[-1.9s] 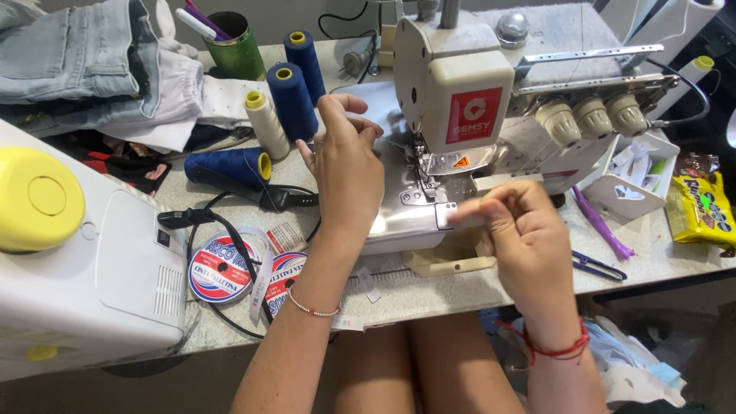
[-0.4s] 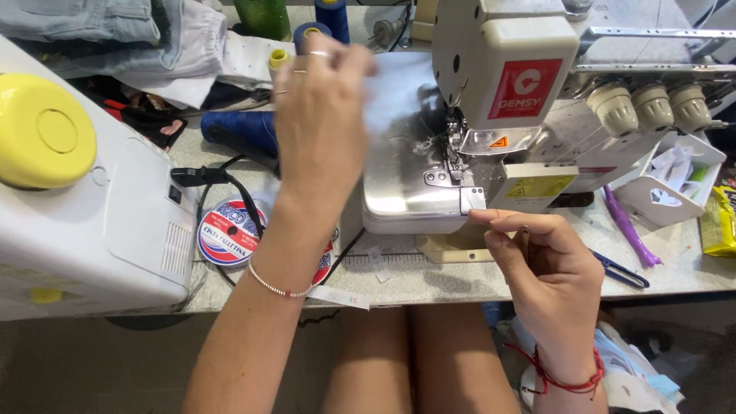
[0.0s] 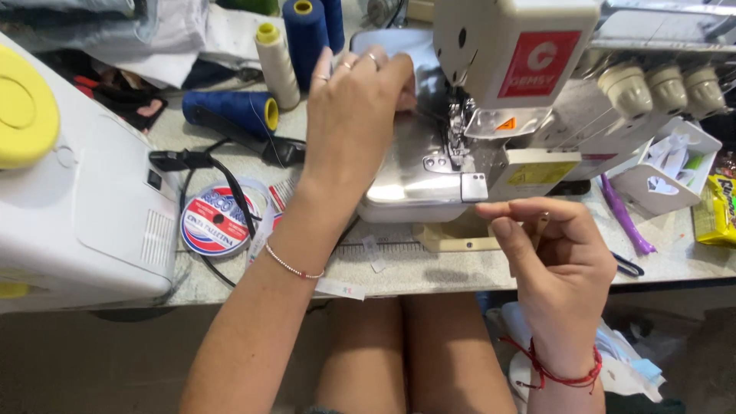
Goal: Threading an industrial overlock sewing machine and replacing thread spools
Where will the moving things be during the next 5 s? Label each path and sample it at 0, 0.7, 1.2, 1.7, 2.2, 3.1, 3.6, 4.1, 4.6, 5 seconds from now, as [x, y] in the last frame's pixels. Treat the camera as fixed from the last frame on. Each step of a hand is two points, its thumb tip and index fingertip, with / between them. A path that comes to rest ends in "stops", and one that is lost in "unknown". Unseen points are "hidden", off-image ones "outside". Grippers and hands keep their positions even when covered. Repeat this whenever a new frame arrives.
metal tweezers: [538, 230] [539, 226] [545, 224] [538, 231] [542, 226] [543, 226] [542, 227] [544, 226] [561, 232] [559, 240]
thin white thread strands: [428, 114] [423, 115] [419, 118] [421, 118] [421, 116] [406, 115] [417, 116] [398, 112] [385, 111] [390, 110]
left hand: [407, 88]/[401, 84] [399, 92]/[397, 101] [390, 88]/[389, 92] [400, 101]/[402, 85] [410, 95]/[408, 81] [361, 92]/[367, 101] [391, 110]/[373, 120] [334, 90]/[331, 79] [245, 80]/[239, 85] [167, 61]/[193, 33]
right hand: [501, 218]/[512, 213] [501, 208]/[517, 207] [506, 205]/[523, 207] [499, 224]/[510, 210] [504, 218]/[515, 204] [503, 218]/[515, 205] [504, 219]/[514, 206] [509, 217]/[519, 210] [521, 220]/[535, 217] [523, 229]/[532, 228]

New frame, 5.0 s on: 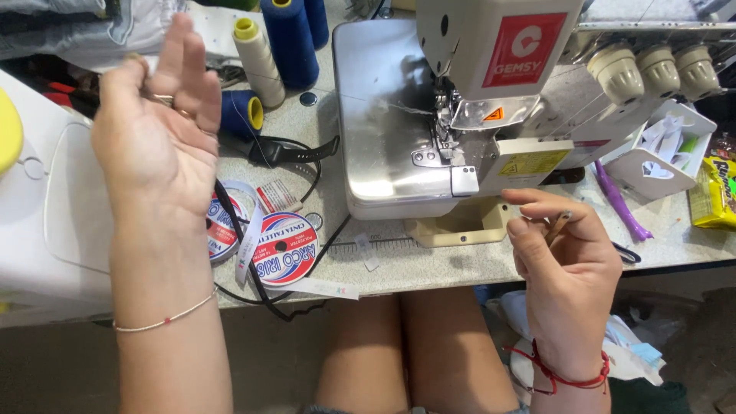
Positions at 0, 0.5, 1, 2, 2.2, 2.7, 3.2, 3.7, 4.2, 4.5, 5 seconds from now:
metal tweezers: [554, 230] [571, 257] [576, 326] [498, 148] [481, 139] [478, 136] [474, 136] [482, 134] [515, 145] [508, 143] [504, 151]
thin white thread strands: [374, 102] [396, 107] [396, 107] [413, 93] [414, 93] [415, 92] [416, 92] stops
left hand: [139, 59]/[166, 29] [269, 114]/[243, 70] [411, 150]/[378, 101] [391, 94]/[369, 86] [388, 88]/[368, 84] [388, 92]/[371, 89] [392, 94]/[375, 88] [396, 98]/[376, 95] [395, 98]/[378, 99] [401, 103]/[385, 106] [398, 101]/[385, 104]
right hand: [517, 220]/[526, 219] [542, 254]/[533, 226] [575, 309]/[547, 301] [492, 145]/[506, 140] [479, 149]/[488, 145] [475, 149]/[481, 149] [486, 142]/[479, 146] [495, 136]/[484, 144] [507, 141]/[511, 136] [503, 135]/[512, 136] [502, 143]/[505, 148]

